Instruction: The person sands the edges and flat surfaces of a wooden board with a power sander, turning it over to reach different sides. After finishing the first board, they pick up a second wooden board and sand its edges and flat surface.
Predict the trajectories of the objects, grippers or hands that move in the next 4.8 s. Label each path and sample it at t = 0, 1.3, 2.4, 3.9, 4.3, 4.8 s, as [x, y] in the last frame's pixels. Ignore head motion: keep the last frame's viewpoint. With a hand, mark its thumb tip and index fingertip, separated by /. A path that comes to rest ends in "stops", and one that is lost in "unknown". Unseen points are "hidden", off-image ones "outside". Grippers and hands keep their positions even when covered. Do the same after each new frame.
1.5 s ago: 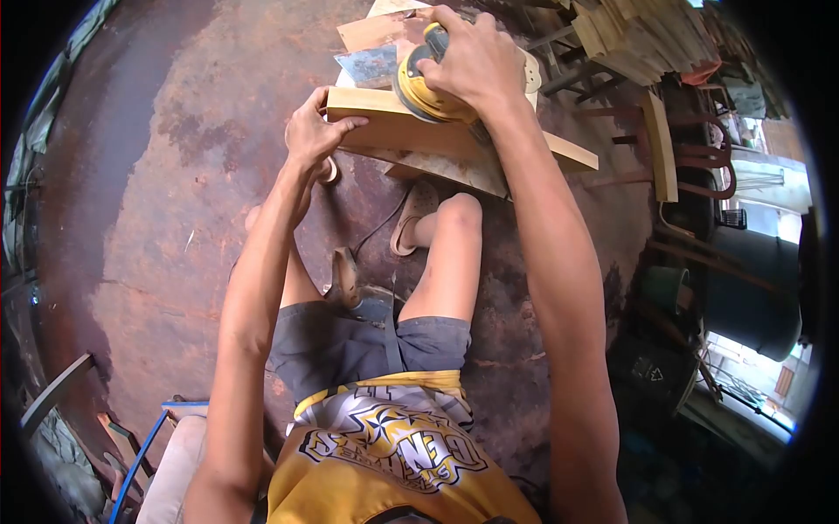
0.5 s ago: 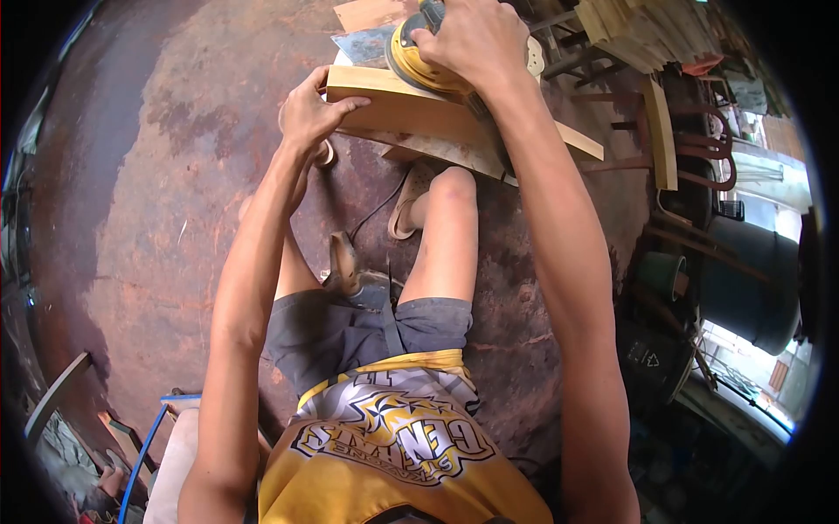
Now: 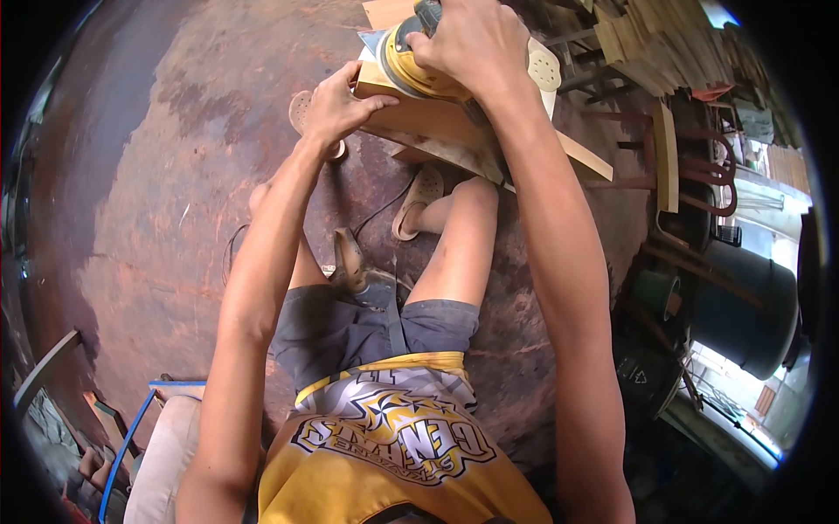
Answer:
wooden board: [452, 123] [465, 128] [472, 130] [475, 127] [483, 132] [488, 135]
yellow power sander: [419, 60] [498, 87] [547, 120] [584, 123] [571, 122] [616, 156]
right hand: [423, 22]/outside [511, 60]/[523, 22] [560, 88]/[570, 75] [596, 107]/[611, 84] [572, 95]/[592, 72] [624, 136]/[641, 119]

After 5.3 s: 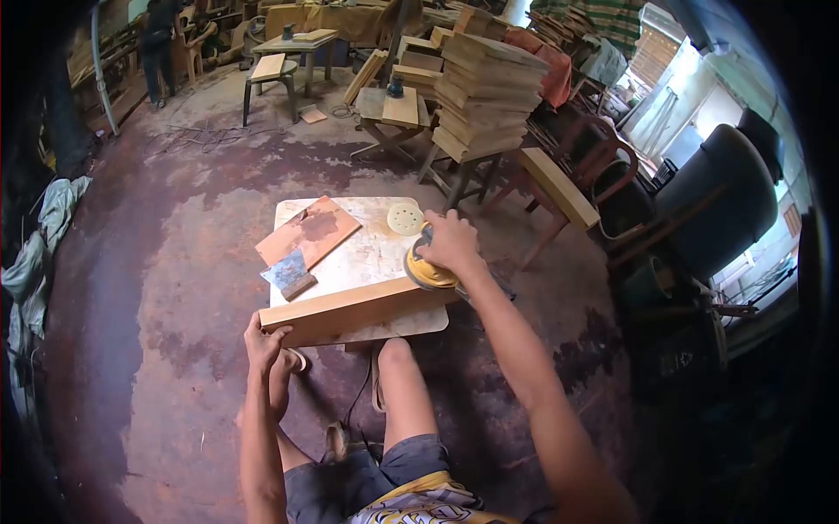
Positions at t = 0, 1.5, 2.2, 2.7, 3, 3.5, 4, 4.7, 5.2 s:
wooden board: [357, 310] [359, 310] [359, 308] [369, 306] [368, 308] [390, 292] [371, 289] [338, 245] [332, 236]
yellow power sander: [431, 261] [455, 262] [428, 268] [489, 257] [528, 311] [526, 359] [553, 256] [395, 114] [340, 113]
left hand: [289, 323]/[275, 310] [286, 322]/[272, 311] [284, 322]/[270, 310] [285, 322]/[273, 312] [283, 324]/[272, 312] [320, 281]/[298, 252] [403, 225]/[388, 184] [321, 183]/[305, 158] [320, 176]/[301, 161]
right hand: [422, 247]/[428, 217] [446, 247]/[454, 217] [420, 253]/[419, 219] [480, 233]/[491, 205] [520, 292]/[530, 261] [522, 351]/[534, 327] [560, 242]/[572, 194] [389, 82]/[377, 34] [314, 86]/[323, 11]

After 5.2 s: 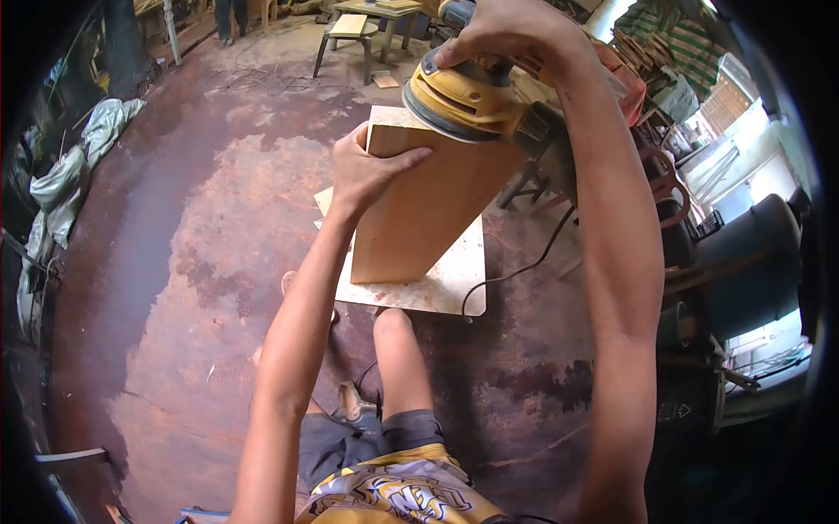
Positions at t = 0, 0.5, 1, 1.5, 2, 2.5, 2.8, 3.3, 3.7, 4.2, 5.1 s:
yellow power sander: [464, 94] [453, 91] [412, 81] [400, 81] [400, 89] [438, 96] [446, 101] [510, 116] [522, 111] [509, 106] [495, 106]
left hand: [425, 145]/[406, 126] [423, 147]/[405, 129] [422, 148]/[401, 133] [424, 151]/[404, 130] [421, 152]/[403, 129] [422, 154]/[407, 133] [418, 155]/[403, 135] [416, 154]/[399, 136] [410, 151]/[395, 137] [403, 150]/[387, 136] [393, 149]/[377, 135]
right hand: [452, 64]/outside [438, 53]/outside [396, 39]/outside [380, 32]/outside [378, 36]/outside [414, 48]/outside [427, 55]/[430, 2] [497, 69]/[507, 24] [511, 80]/[517, 29] [495, 74]/[498, 23] [480, 69]/[489, 9]

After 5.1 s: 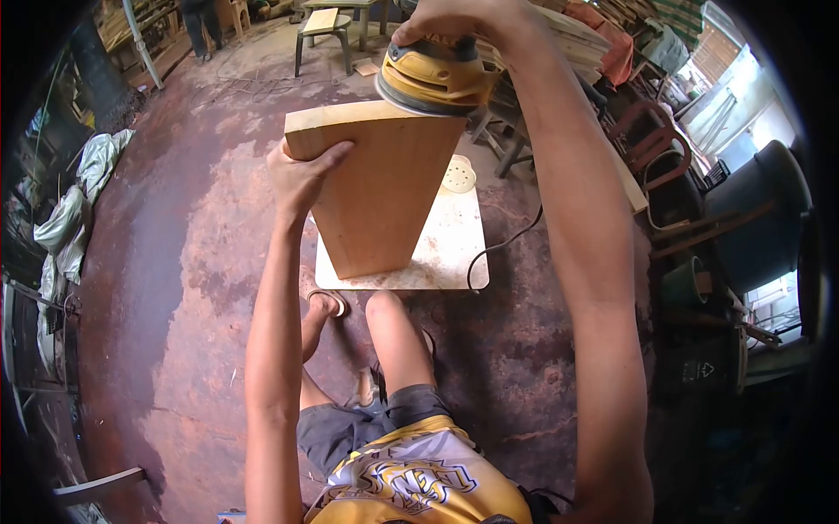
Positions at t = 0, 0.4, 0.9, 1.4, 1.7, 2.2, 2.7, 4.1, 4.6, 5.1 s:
yellow power sander: [435, 76] [428, 75] [425, 77] [419, 83] [427, 81] [464, 82] [435, 83] [396, 91] [332, 86] [323, 87]
right hand: [407, 44]/outside [399, 43]/outside [396, 44]/outside [396, 45]/outside [403, 43]/outside [440, 47]/outside [408, 51]/outside [365, 57]/outside [294, 58]/outside [285, 53]/[290, 2]

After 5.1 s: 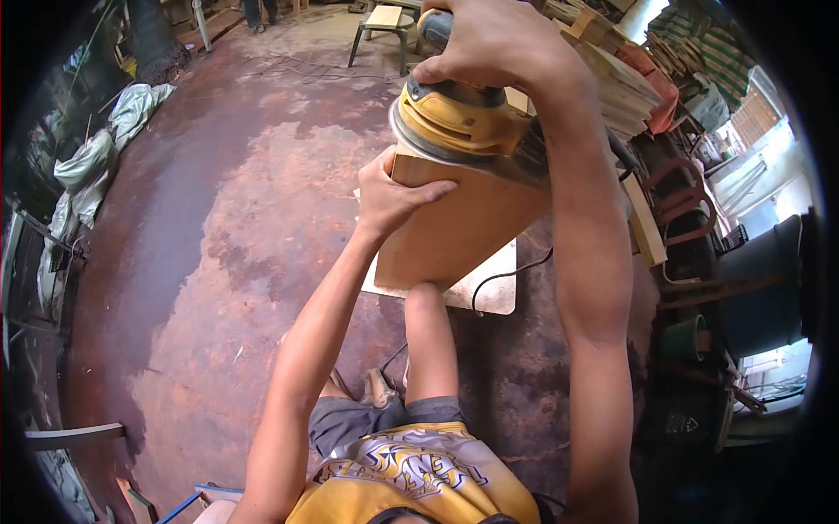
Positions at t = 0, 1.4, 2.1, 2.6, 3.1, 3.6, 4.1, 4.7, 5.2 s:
yellow power sander: [459, 118] [421, 113] [490, 121] [463, 118] [447, 115] [465, 115] [473, 118] [451, 117] [477, 141]
right hand: [436, 72]/[439, 15] [392, 66]/[391, 21] [466, 83]/[475, 22] [435, 73]/[442, 15] [420, 70]/[425, 18] [436, 73]/[440, 21] [445, 75]/[441, 6] [419, 76]/[428, 9] [457, 98]/[472, 38]

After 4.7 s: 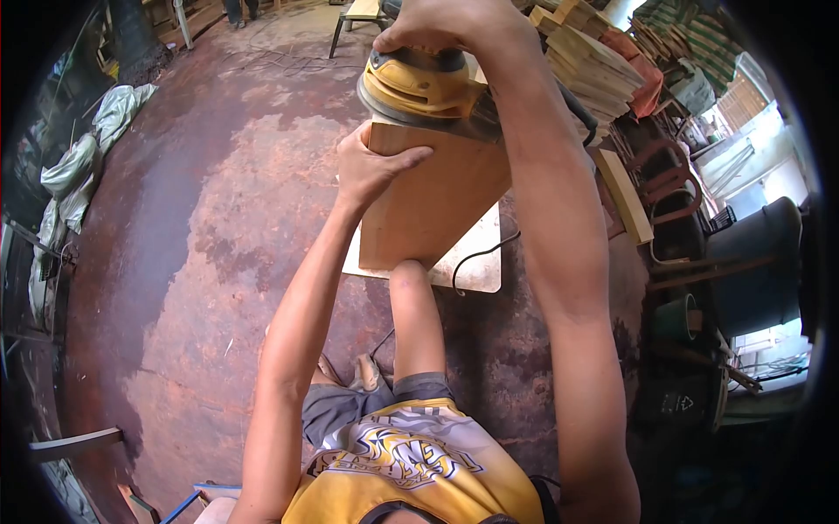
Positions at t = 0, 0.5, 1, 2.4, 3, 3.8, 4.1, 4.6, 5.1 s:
yellow power sander: [422, 85] [447, 104] [454, 110] [441, 103] [497, 108] [493, 104] [485, 101] [482, 101] [463, 94]
left hand: [427, 146]/[408, 127] [425, 146]/[405, 127] [424, 147]/[403, 128] [422, 145]/[404, 122] [424, 147]/[406, 127] [418, 149]/[397, 128] [415, 149]/[393, 128] [412, 148]/[392, 127] [409, 146]/[387, 128]
right hand: [390, 47]/outside [425, 64]/[440, 12] [429, 74]/[446, 25] [418, 69]/outside [483, 70]/[491, 18] [479, 64]/[488, 14] [470, 63]/[481, 11] [465, 56]/outside [444, 54]/outside

